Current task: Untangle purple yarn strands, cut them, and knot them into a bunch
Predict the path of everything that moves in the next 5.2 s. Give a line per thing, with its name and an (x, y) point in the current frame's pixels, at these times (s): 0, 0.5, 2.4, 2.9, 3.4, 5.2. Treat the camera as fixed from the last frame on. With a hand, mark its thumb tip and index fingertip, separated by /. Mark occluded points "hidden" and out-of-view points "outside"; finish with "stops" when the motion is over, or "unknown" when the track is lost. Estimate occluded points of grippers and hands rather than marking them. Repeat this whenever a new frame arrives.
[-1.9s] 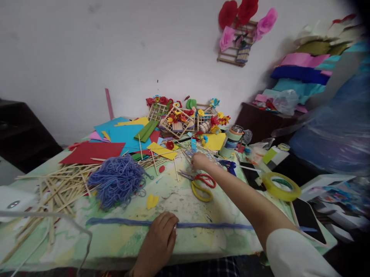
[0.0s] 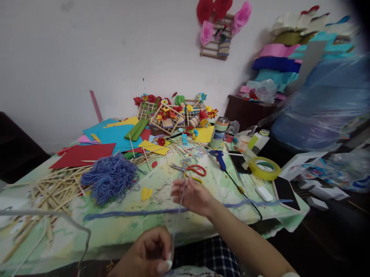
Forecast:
single purple yarn strand: (181, 202) (191, 206) (188, 204) (190, 207) (193, 215) (218, 190)
right hand: (187, 176)/(177, 184) (228, 156)/(225, 161) (352, 194)/(353, 196) unknown

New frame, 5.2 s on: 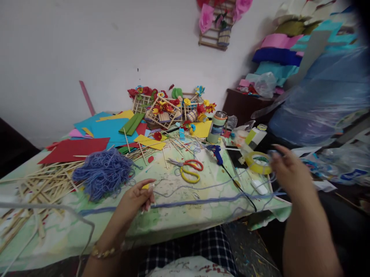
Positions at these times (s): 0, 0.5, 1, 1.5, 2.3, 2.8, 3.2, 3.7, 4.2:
single purple yarn strand: (215, 185) (239, 196) (243, 189) (237, 192) (234, 197) stops
left hand: (156, 187)/(156, 183) (178, 195)/(186, 198) (180, 205)/(183, 207) (178, 206)/(183, 208) (173, 200)/(179, 206) (172, 201)/(179, 204) (174, 203)/(179, 207) (176, 203)/(179, 206) (173, 216)/(176, 213)
right hand: (270, 157)/(269, 151) (189, 190)/(181, 178) (190, 215)/(181, 190) (185, 207)/(180, 202) (182, 208)/(173, 210) (185, 207)/(176, 209) (183, 207)/(174, 205) (182, 206)/(174, 206) (178, 230)/(171, 197)

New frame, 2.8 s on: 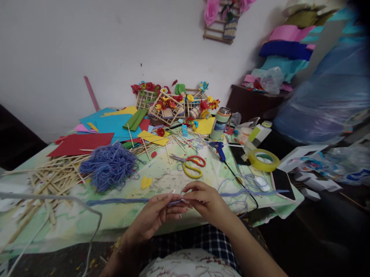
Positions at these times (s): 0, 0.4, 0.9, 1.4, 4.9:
left hand: (175, 194)/(182, 197) (177, 196)/(183, 200) (179, 196)/(182, 199) (177, 208)/(179, 205) unknown
right hand: (188, 200)/(179, 201) (186, 200)/(177, 197) (185, 199)/(178, 198) (181, 221)/(174, 190) unknown

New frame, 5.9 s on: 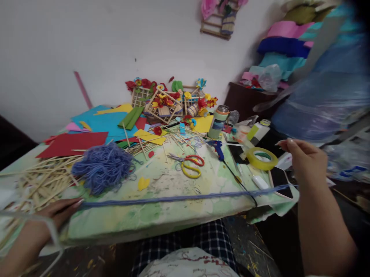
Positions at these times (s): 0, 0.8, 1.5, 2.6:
left hand: (85, 200)/(83, 201) (85, 193)/(88, 190) (93, 200)/(98, 193) (83, 196)/(90, 193)
right hand: (285, 143)/(281, 143) (99, 206)/(100, 191) (98, 201)/(99, 204) (100, 200)/(102, 205)

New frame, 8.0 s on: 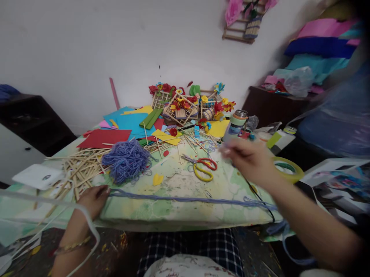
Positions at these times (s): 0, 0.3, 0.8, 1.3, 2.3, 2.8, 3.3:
long bunch of purple yarn strands: (257, 205) (258, 206) (249, 205) (249, 205) (250, 205) stops
left hand: (111, 189)/(110, 189) (113, 189)/(110, 192) (105, 190)/(105, 186) (103, 189)/(105, 186) (103, 190)/(106, 186) (107, 188)/(107, 186) (104, 189)/(100, 187)
right hand: (206, 157)/(204, 158) (137, 190)/(136, 192) (114, 194)/(113, 195) (117, 195)/(118, 196) (119, 199)/(120, 196) (118, 199)/(121, 196) (117, 196)/(119, 189)

